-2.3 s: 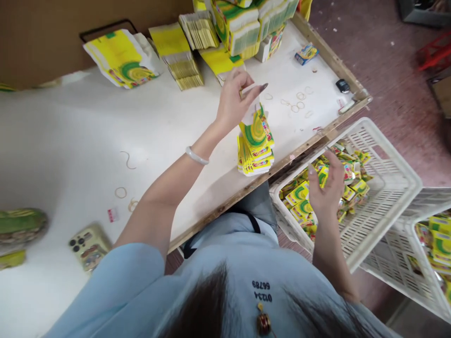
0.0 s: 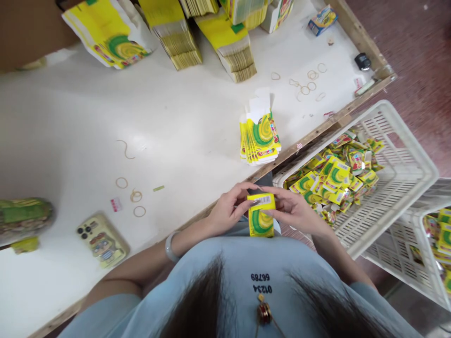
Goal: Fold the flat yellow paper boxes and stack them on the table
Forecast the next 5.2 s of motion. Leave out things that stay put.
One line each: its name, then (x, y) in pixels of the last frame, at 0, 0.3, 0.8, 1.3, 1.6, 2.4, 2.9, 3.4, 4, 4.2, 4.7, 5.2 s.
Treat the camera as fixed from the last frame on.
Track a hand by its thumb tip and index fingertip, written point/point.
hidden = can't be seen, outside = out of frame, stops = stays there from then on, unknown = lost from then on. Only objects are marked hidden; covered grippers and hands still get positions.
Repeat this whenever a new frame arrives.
yellow and green paper box: (261, 215) (282, 204) hidden hidden hidden hidden hidden hidden hidden hidden hidden hidden
yellow and green paper box: (263, 126) (263, 126) (267, 113) (291, 139) (288, 165) (257, 209) (253, 211) (257, 199) (337, 176) (339, 177) (343, 178) (343, 178)
yellow and green paper box: hidden hidden hidden hidden hidden (261, 128) (261, 128) (261, 128) (260, 125) (251, 129) (265, 104) (265, 127)
left hand: (253, 203)/(258, 187) (255, 165)/(258, 148) (272, 81)/(257, 85) (281, 151)/(280, 110) (278, 202)/(282, 151) (252, 207)/(258, 194) (248, 199)/(256, 183) (254, 179)/(257, 157) (267, 109)/(260, 86) (261, 96)/(252, 92) (273, 34)/(251, 60) (269, 145)/(271, 133)
right hand: (266, 215)/(256, 192) (295, 192)/(285, 185) (319, 164)/(329, 149) (294, 142)/(296, 124) unknown

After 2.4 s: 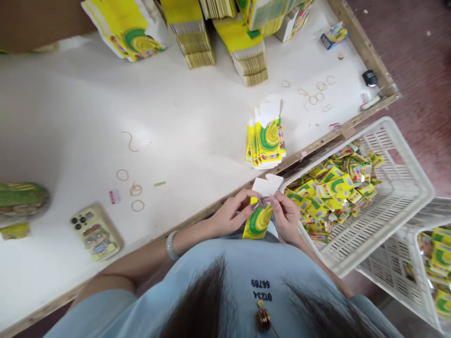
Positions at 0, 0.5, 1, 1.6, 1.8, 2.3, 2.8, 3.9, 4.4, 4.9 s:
yellow and green paper box: (260, 213) (255, 214) (261, 202) (341, 187) (342, 187) (346, 189) (346, 189) (346, 189) (346, 189) hidden
yellow and green paper box: (271, 132) (271, 132) (271, 132) (269, 130) (258, 132) (278, 109) (276, 132) (252, 187) (252, 183) (330, 181)
left hand: (256, 211)/(262, 197) (252, 202)/(260, 187) (259, 182)/(263, 161) (278, 115)/(272, 91) (271, 101)/(263, 97) (295, 43)/(269, 66) (279, 149)/(279, 138) (244, 162)/(255, 157) (245, 160)/(254, 150) (263, 111)/(257, 84)
right hand: (271, 201)/(262, 200) (258, 211)/(257, 189) (271, 192)/(263, 173) (348, 173)/(346, 164) (334, 160)/(355, 146) (273, 105)/(277, 90) (295, 120)/(280, 113) (262, 186)/(258, 169) (264, 177)/(251, 158) (351, 166)/(352, 160)

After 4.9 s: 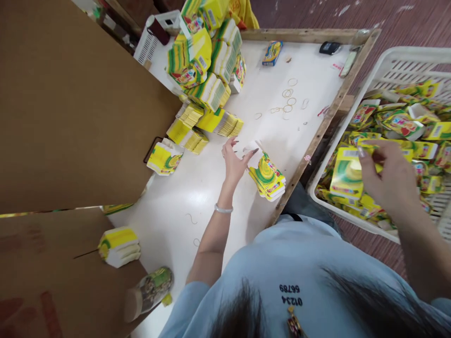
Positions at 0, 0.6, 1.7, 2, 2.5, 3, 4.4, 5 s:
yellow and green paper box: (264, 169) (263, 174) (266, 179) (268, 185) (269, 185) (272, 198) (280, 214) (385, 148)
left hand: (253, 151)/(238, 139) (244, 162)/(248, 160) (262, 187)/(271, 185) (264, 192)/(272, 187) (269, 192)/(276, 186) (263, 200)/(247, 176) (252, 187)/(252, 167) (239, 141)/(239, 146)
right hand: (354, 154)/(358, 141) (256, 177)/(255, 156) (271, 165)/(267, 169) (263, 175)/(272, 181) (272, 171)/(266, 178) (274, 192)/(277, 175) (283, 200)/(270, 195) (290, 160)/(302, 129)

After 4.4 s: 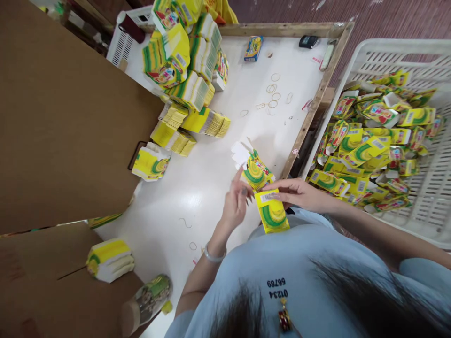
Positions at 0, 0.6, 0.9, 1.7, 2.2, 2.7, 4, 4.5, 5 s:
yellow and green paper box: (272, 210) (364, 137) stops
yellow and green paper box: (256, 168) (250, 164) (240, 166) (257, 180) (265, 212) (265, 215) hidden hidden hidden
yellow and green paper box: hidden hidden hidden hidden (251, 165) (251, 165) (246, 158) (261, 140) (260, 157)
left hand: (243, 186)/(241, 166) (228, 140)/(228, 145) (207, 153)/(210, 158) (253, 188)/(256, 173) (255, 204)/(257, 199) (253, 201)/(255, 186) (223, 150)/(231, 142) (233, 147)/(222, 128) (267, 177)/(259, 146)
right hand: (274, 196)/(261, 192) (278, 156)/(288, 124) (233, 168)/(234, 149) (258, 170)/(261, 167) (264, 195)/(265, 202) (262, 214)/(253, 195) (243, 159)/(243, 135) (255, 134)/(260, 130) (264, 150)/(250, 146)

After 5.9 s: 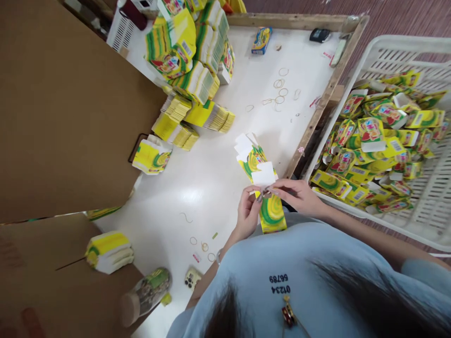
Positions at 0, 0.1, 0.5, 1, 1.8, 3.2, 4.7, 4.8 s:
yellow and green paper box: (252, 158) (252, 158) (252, 158) (252, 158) (253, 155) (265, 178) (264, 201) (268, 204)
left hand: (261, 198)/(262, 189) (261, 200)/(264, 196) (260, 198)/(266, 187) (258, 198)/(253, 179) (239, 128)/(233, 135) (258, 181)/(258, 166) (249, 187)/(245, 171) (248, 188)/(245, 173)
right hand: (271, 192)/(267, 196) (273, 192)/(269, 197) (276, 211)/(267, 195) (273, 209)/(256, 192) (304, 150)/(310, 133) (263, 169)/(269, 167) (254, 200)/(247, 177) (256, 200)/(248, 177)

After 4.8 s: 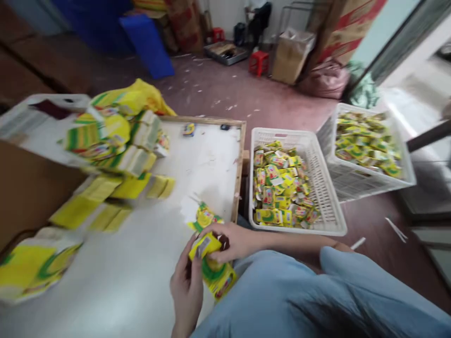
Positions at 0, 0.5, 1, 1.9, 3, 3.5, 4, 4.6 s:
yellow and green paper box: (213, 265) (219, 266) (232, 242) (282, 205) stops
yellow and green paper box: (204, 217) (204, 217) (204, 217) (187, 224) (200, 237) (203, 248) (217, 274) (220, 282)
left hand: (194, 257)/(191, 241) (197, 257)/(199, 238) (190, 236)/(186, 223) (153, 218)/(131, 207) (208, 261)/(195, 232) (194, 258)/(196, 237) (203, 276)/(206, 264) (198, 275)/(209, 264)
right hand: (205, 268)/(194, 245) (211, 263)/(201, 247) (226, 222)/(222, 221) (182, 232)/(183, 213) (193, 232)/(188, 232) (198, 238)/(201, 222) (213, 253)/(212, 264) (216, 279)/(204, 264)

